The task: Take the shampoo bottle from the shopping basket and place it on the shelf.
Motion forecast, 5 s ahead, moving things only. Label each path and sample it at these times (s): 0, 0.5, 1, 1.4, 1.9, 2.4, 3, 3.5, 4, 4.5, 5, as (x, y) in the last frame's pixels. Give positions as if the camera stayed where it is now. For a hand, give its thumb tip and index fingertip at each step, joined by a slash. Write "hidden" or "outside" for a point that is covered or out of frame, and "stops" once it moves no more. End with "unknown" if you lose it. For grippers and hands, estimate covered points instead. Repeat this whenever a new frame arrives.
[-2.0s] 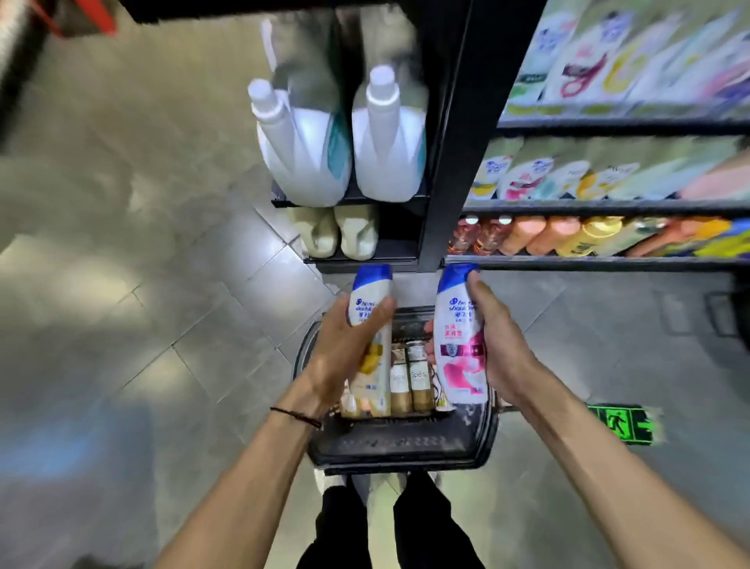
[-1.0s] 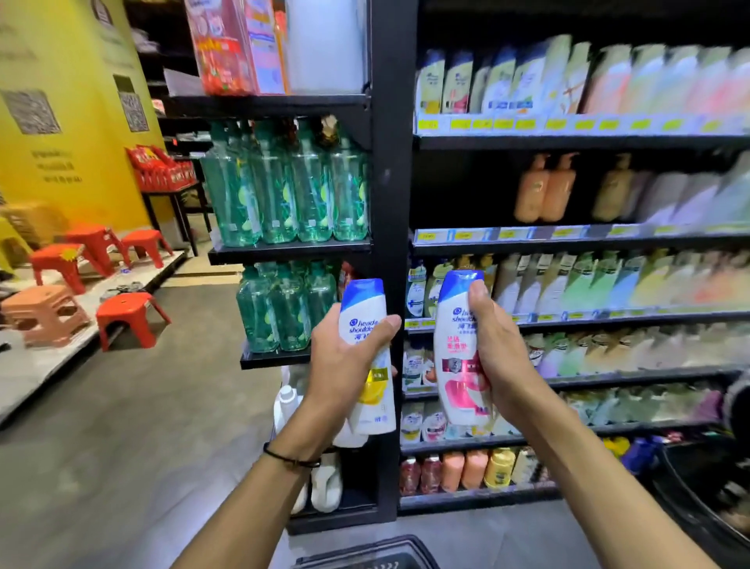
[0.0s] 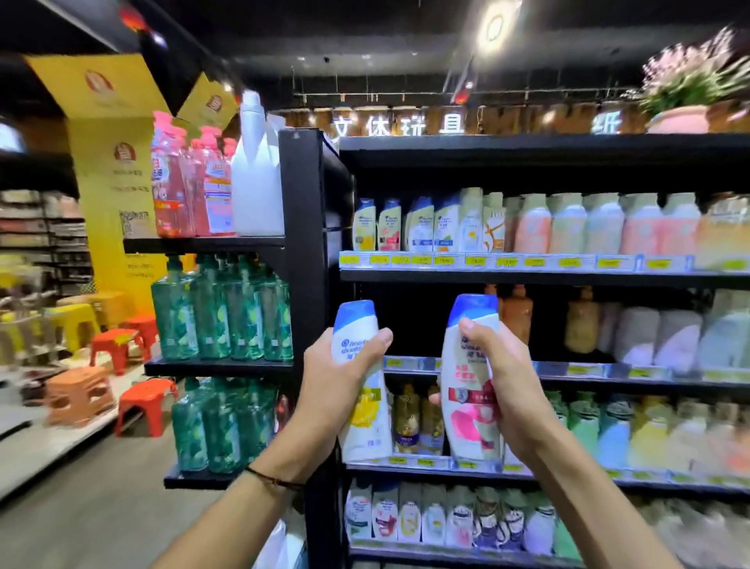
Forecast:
white and yellow Head & Shoulders bottle: (361, 381) (344, 313) (343, 244) (355, 206) (364, 224) stops
white and pink Head & Shoulders bottle: (472, 377) (430, 314) (422, 262) (423, 223) (418, 212) (397, 203) (389, 215) (390, 225) stops
left hand: (390, 335)/(368, 346) (351, 268)/(346, 283) (352, 210)/(345, 223) (366, 180)/(351, 180) (373, 200)/(361, 198) (373, 210)/(362, 207) (355, 221)/(346, 209) (369, 270)/(358, 251) (369, 273)/(357, 252) (369, 273)/(358, 252) (363, 295)/(354, 271)
right hand: (460, 325)/(455, 337) (423, 277)/(426, 279) (418, 230)/(419, 239) (422, 197)/(419, 203) (417, 190)/(421, 188) (387, 184)/(399, 163) (382, 196)/(393, 177) (383, 212)/(389, 195) (385, 225)/(387, 196) (384, 216)/(385, 184) (385, 279)/(392, 253)

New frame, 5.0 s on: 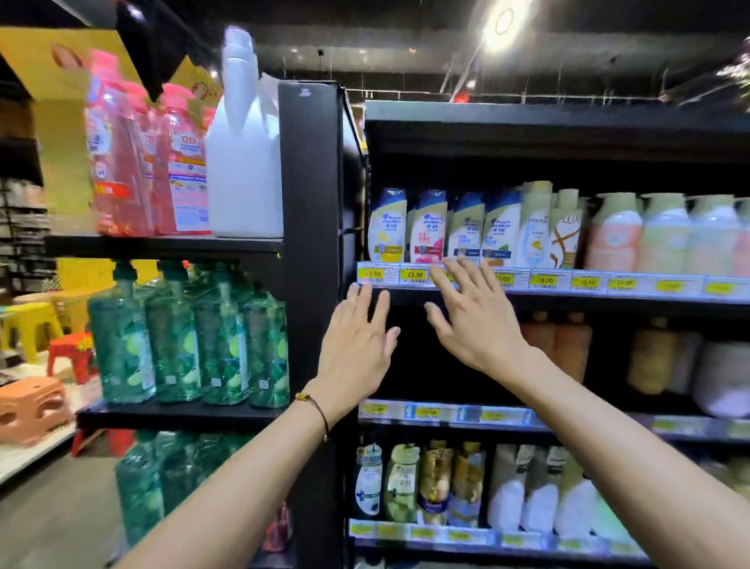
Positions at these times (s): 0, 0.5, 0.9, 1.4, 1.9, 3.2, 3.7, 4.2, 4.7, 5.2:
left hand: (395, 327)/(380, 291) (366, 476)/(351, 432) outside outside outside outside unknown
right hand: (428, 304)/(435, 266) (420, 477)/(432, 433) outside outside outside outside unknown

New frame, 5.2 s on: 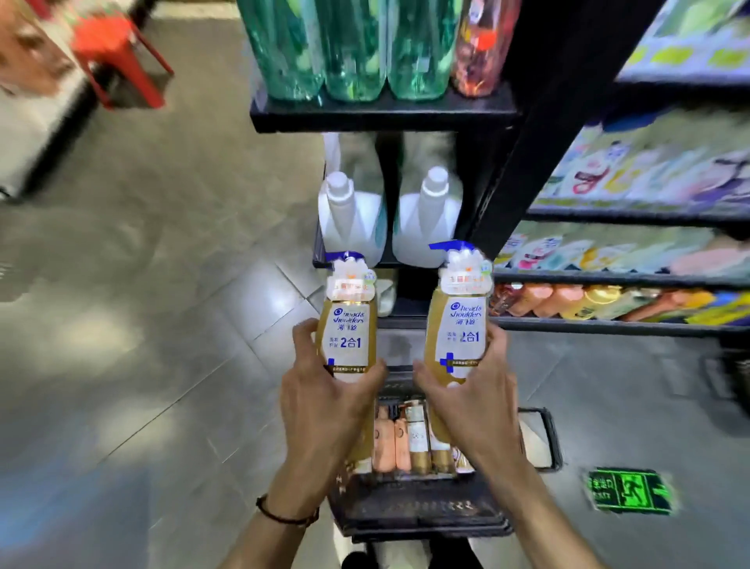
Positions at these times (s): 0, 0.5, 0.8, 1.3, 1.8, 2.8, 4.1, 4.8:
gold Head & Shoulders pump bottle: (348, 352) outside hidden hidden hidden hidden outside outside
gold Head & Shoulders pump bottle: (458, 343) (749, 76) hidden hidden hidden outside outside outside
left hand: (388, 363)/(333, 327) (594, 57)/outside unknown
right hand: (414, 367)/(468, 328) (636, 93)/outside unknown

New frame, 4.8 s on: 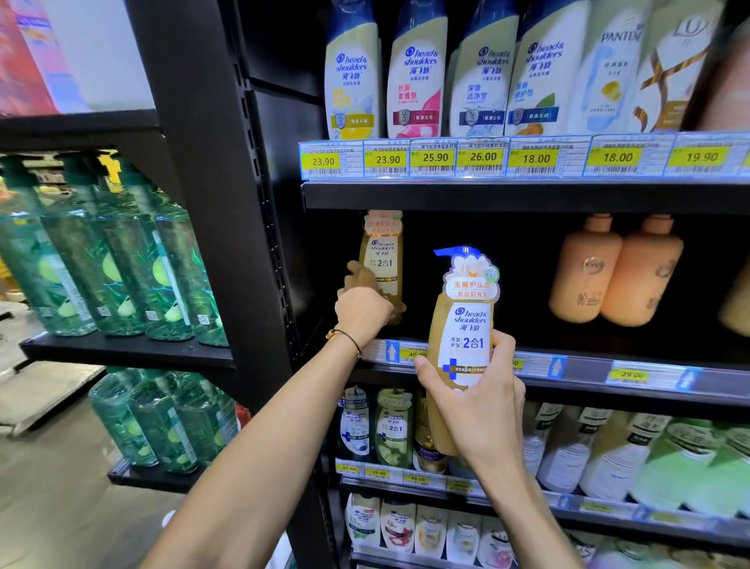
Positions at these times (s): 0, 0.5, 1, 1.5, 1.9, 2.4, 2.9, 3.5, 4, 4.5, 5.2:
gold Head & Shoulders pump bottle: (462, 350) (474, 320) (441, 272) (384, 279) stops
left hand: (405, 307)/(354, 273) (357, 297)/(345, 292) (352, 370)/(319, 326) (353, 376)/(321, 330) (354, 381)/(324, 332) (350, 403)/(336, 352) (334, 508)/(330, 441) outside outside outside outside
right hand: (416, 360)/(473, 337) (452, 310)/(472, 306) (408, 272)/(443, 269) (360, 298)/(379, 299) (366, 317)/(397, 302) (383, 326)/(419, 288) (386, 476)/(420, 409) outside outside outside outside

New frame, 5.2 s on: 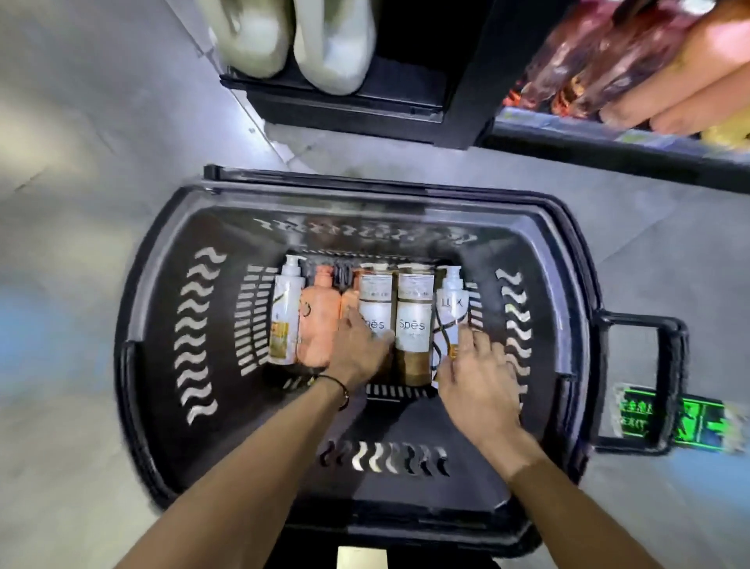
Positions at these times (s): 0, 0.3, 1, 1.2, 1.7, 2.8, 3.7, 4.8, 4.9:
brown Spes pump bottle with white label: (375, 317) (375, 317) (312, 333) (315, 334) (248, 426) hidden hidden hidden hidden
brown Spes pump bottle with white label: (414, 324) (414, 324) (404, 321) (401, 322) (569, 452) hidden hidden hidden hidden
left hand: (390, 333)/(351, 312) (388, 336)/(360, 327) (323, 346)/(305, 318) (331, 355)/(301, 318) (314, 519)/(248, 413) unknown
right hand: (447, 356)/(462, 328) (427, 360)/(450, 327) (385, 336)/(428, 321) (374, 327)/(419, 330) (497, 520)/(601, 416) unknown

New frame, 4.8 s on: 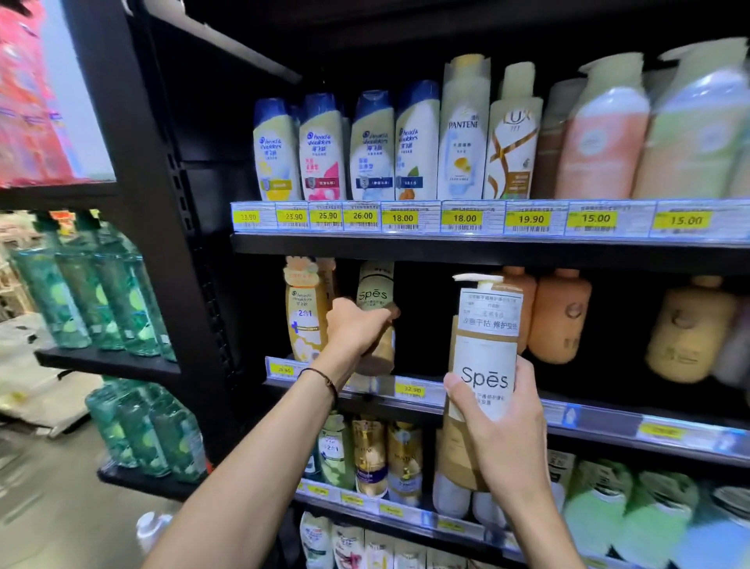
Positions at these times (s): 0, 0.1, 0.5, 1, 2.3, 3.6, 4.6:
brown Spes pump bottle with white label: (375, 314) (374, 308) (371, 313) (368, 320) (340, 317) stops
brown Spes pump bottle with white label: (483, 381) (477, 374) (434, 364) (421, 359) (427, 324) (370, 320) (361, 352)
left hand: (394, 307)/(363, 315) (392, 302)/(360, 310) (396, 324)/(369, 326) (391, 337)/(351, 314) (303, 375)/(297, 366) (304, 381)/(297, 364) (289, 557)/(284, 488)
right hand: (453, 381)/(482, 356) (453, 375)/(481, 351) (419, 370)/(449, 349) (405, 364)/(444, 341) (404, 327)/(432, 322) (359, 343)/(379, 340) outside/(389, 522)

